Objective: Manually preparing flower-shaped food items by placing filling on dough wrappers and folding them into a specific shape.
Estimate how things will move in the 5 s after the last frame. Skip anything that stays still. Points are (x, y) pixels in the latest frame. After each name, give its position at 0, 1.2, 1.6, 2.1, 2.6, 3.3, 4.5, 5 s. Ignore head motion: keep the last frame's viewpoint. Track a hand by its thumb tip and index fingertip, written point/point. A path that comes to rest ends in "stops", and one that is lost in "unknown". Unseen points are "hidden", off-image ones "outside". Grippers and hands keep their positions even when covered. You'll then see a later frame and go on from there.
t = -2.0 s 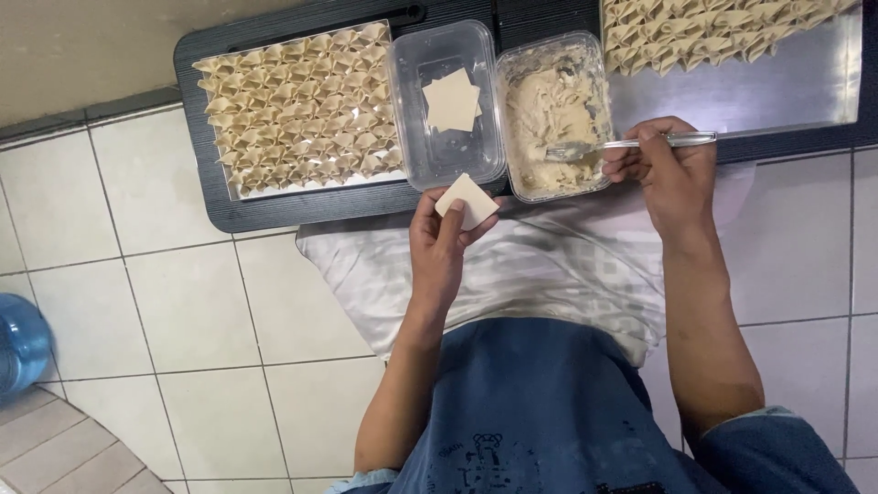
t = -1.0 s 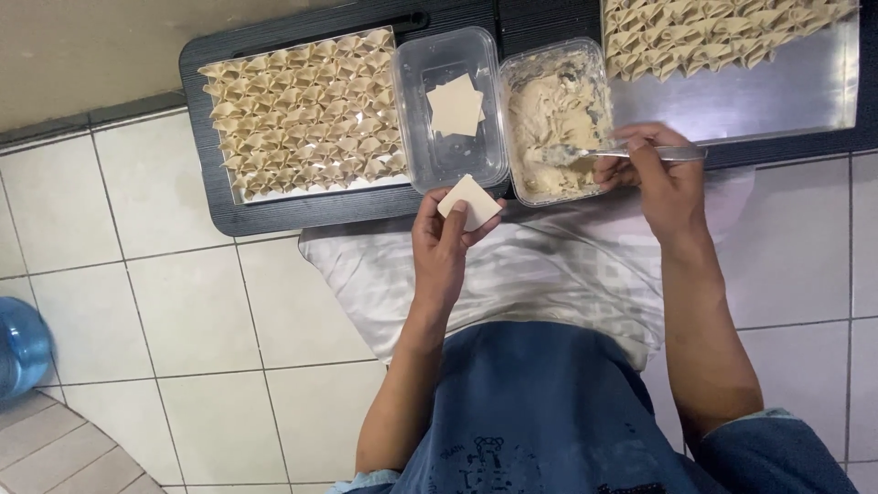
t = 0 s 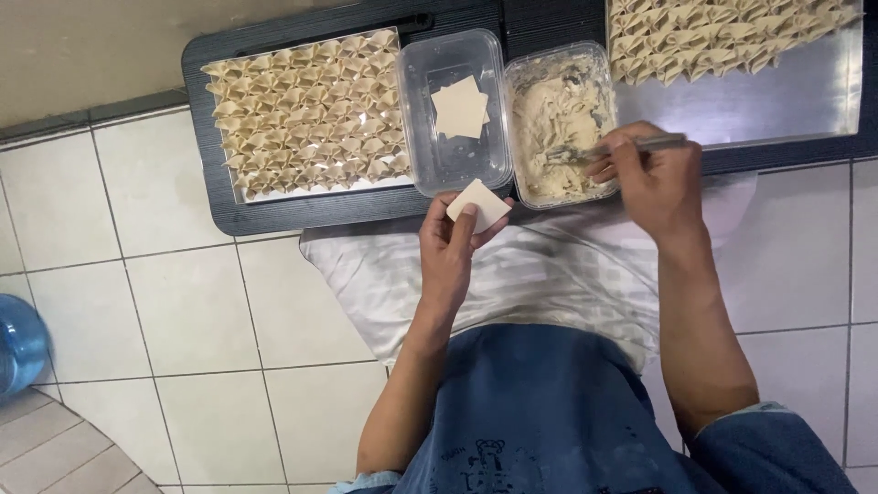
metal fork: (615, 150) (611, 179) (624, 150) (628, 146) (649, 143) (675, 136) (666, 145) (640, 156)
right hand: (615, 137)/(598, 150) (602, 177)/(595, 173) (638, 138)/(621, 142) (650, 138)/(634, 138) (674, 134)/(656, 134) (699, 132)/(685, 128) (684, 143)/(674, 136) (647, 149)/(639, 150)

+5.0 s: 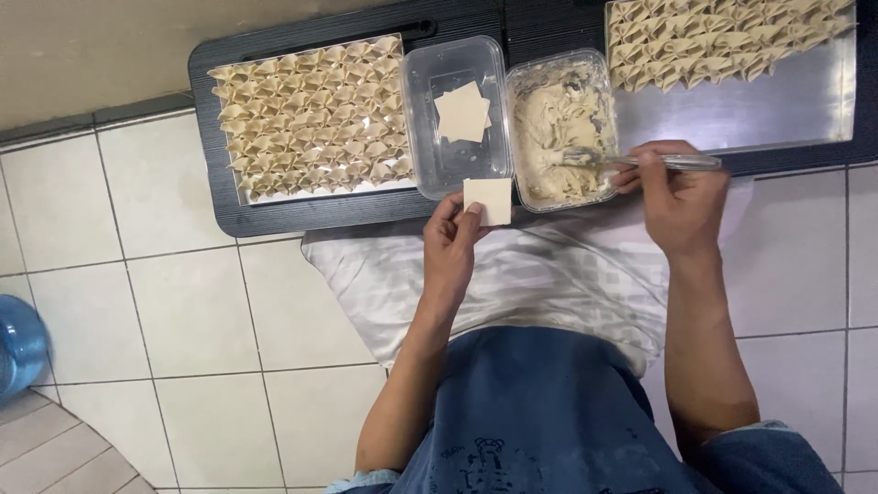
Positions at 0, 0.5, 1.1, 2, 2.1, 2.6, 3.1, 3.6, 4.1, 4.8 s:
metal fork: (638, 162) (679, 151) (635, 170) (637, 158) (643, 157) (676, 150) (660, 180) (639, 200) (614, 220) (595, 212)
square dough wrapper: (487, 202) (490, 202) (496, 202) (501, 204) (502, 203) (504, 196) (524, 192) (504, 198) (486, 194) (478, 195)
left hand: (476, 211)/(481, 195) (478, 210)/(485, 195) (484, 206)/(492, 197) (487, 206)/(497, 197) (488, 205)/(498, 196) (493, 205)/(502, 192) (506, 202)/(522, 188) (490, 217)/(508, 205) (483, 220)/(506, 223) (464, 216)/(493, 206)
right hand: (644, 156)/(637, 156) (702, 145)/(691, 142) (632, 161)/(620, 166) (655, 148)/(637, 150) (662, 147)/(645, 149) (697, 146)/(687, 142) (691, 174)/(678, 169) (664, 203)/(648, 192) (650, 237)/(625, 220) (632, 225)/(613, 211)

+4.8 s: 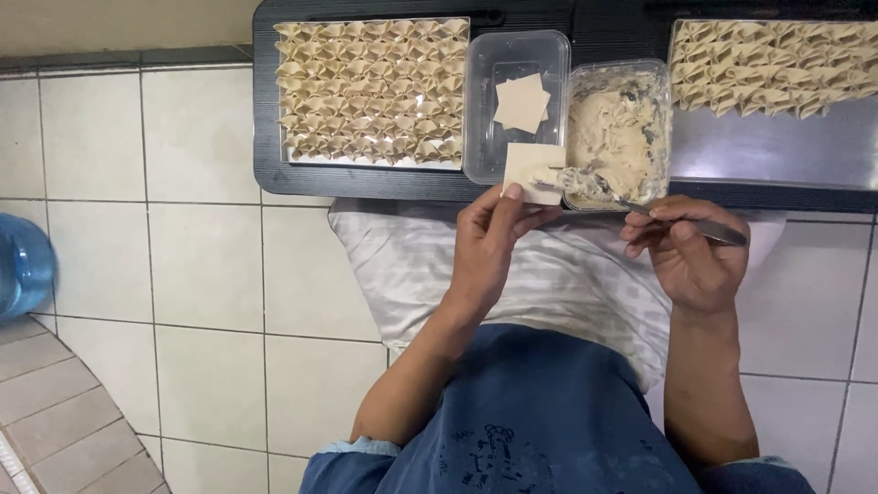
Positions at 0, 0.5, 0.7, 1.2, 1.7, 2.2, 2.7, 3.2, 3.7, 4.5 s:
metal fork: (645, 211) (644, 202) (649, 208) (649, 221) (651, 221) (639, 232) (638, 224) (654, 227) (658, 237) (651, 245)
square dough wrapper: (534, 174) (532, 176) (532, 173) (530, 174) (525, 170) (533, 185) (532, 185) (529, 178) (540, 186) (537, 192)
left hand: (517, 192)/(546, 189) (514, 196)/(543, 185) (517, 200)/(544, 187) (519, 202)/(541, 192) (517, 202)/(533, 183) (510, 198)/(539, 195) (511, 201)/(544, 198) (519, 211)/(541, 197) (515, 206)/(543, 195) (516, 203)/(543, 231)
right hand: (681, 229)/(664, 212) (679, 222)/(672, 208) (682, 232)/(670, 206) (680, 242)/(670, 230) (664, 245)/(658, 220) (667, 257)/(655, 243) (665, 247)/(653, 237) (681, 252)/(675, 232) (682, 256)/(670, 244) (679, 274)/(659, 253)

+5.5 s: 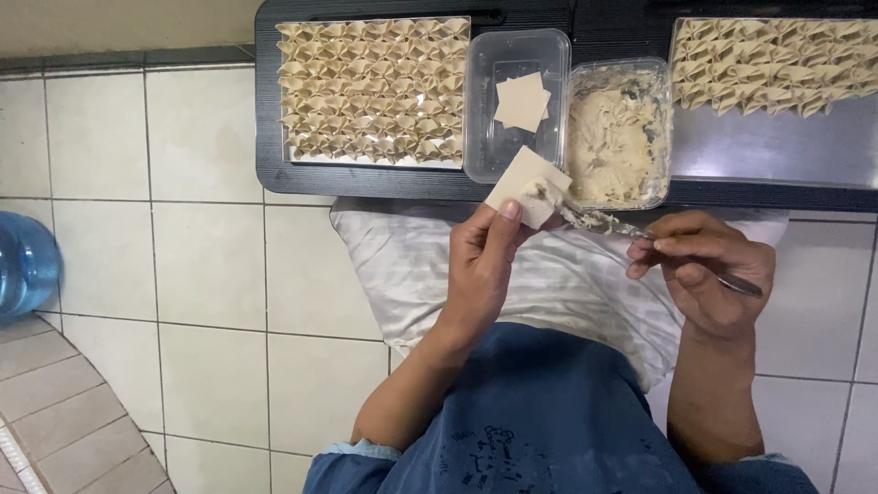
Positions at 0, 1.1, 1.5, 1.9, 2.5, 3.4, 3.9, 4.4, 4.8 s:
metal fork: (656, 240) (666, 251) (667, 245) (661, 240) (674, 242) (670, 251) (668, 248) (669, 238) (666, 246)
square dough wrapper: (528, 188) (534, 197) (539, 192) (533, 193) (542, 198) (543, 198) (542, 199) (536, 194) (532, 194)
left hand: (511, 209)/(546, 205) (517, 208)/(538, 223) (516, 209)/(545, 204) (506, 205)/(542, 197) (517, 214)/(545, 214) (519, 211)/(548, 201) (518, 213)/(551, 199) (513, 212)/(545, 197) (511, 206)/(534, 221)
right hand: (684, 271)/(673, 247) (695, 275)/(673, 259) (708, 271)/(675, 254) (683, 260)/(674, 238) (709, 270)/(689, 251) (691, 270)/(681, 258) (698, 271)/(677, 259) (696, 258)/(680, 234) (691, 268)/(676, 248)

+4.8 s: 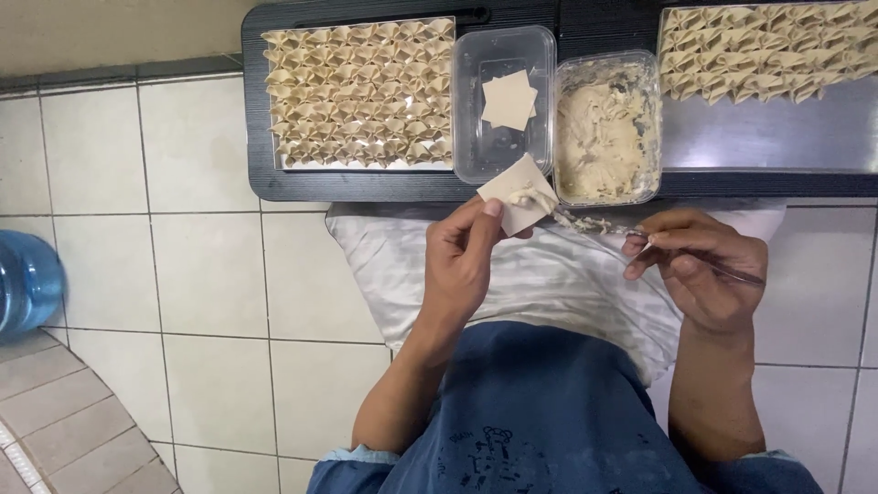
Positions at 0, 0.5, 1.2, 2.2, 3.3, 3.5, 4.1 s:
metal fork: (656, 242) (667, 238) (675, 252) (661, 188) (696, 174) (711, 177) (735, 184)
left hand: (497, 207)/(521, 221) (486, 201)/(517, 210) (489, 196)/(506, 225) (492, 194)/(515, 203) (499, 195)/(523, 200) (502, 195)/(523, 199) (506, 196)/(518, 224)
right hand: (682, 263)/(666, 243) (689, 254)/(674, 231) (702, 270)/(693, 246) (657, 191)/(654, 181) (709, 171)/(705, 167) (719, 174)/(714, 170) (741, 184)/(739, 175)

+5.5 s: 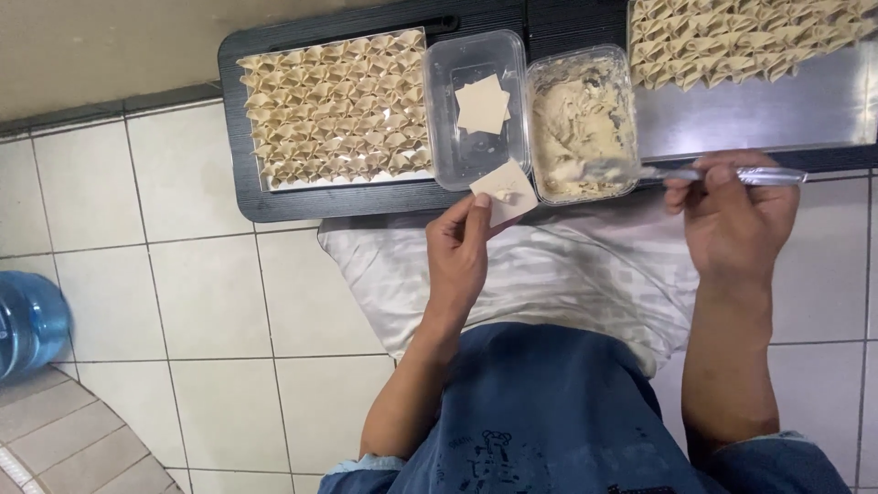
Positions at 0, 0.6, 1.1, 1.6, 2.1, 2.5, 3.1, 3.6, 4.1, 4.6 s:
metal fork: (693, 174) (653, 199) (628, 208) (633, 207) (640, 216) (637, 228) (639, 230) (641, 236) (636, 248) (634, 242)
left hand: (484, 200)/(505, 199) (487, 204)/(508, 219) (484, 204)/(508, 213) (480, 207)/(505, 218) (480, 207)/(510, 201) (482, 210)/(508, 198) (473, 209)/(503, 208) (481, 208)/(504, 197) (483, 205)/(502, 229) (481, 207)/(502, 194)
right hand: (717, 170)/(710, 163) (674, 205)/(658, 193) (660, 214)/(640, 208) (657, 222)/(642, 205) (663, 231)/(650, 215) (643, 248)/(638, 220) (656, 250)/(641, 239) (652, 261)/(643, 239) (625, 270)/(631, 241) (634, 271)/(633, 255)

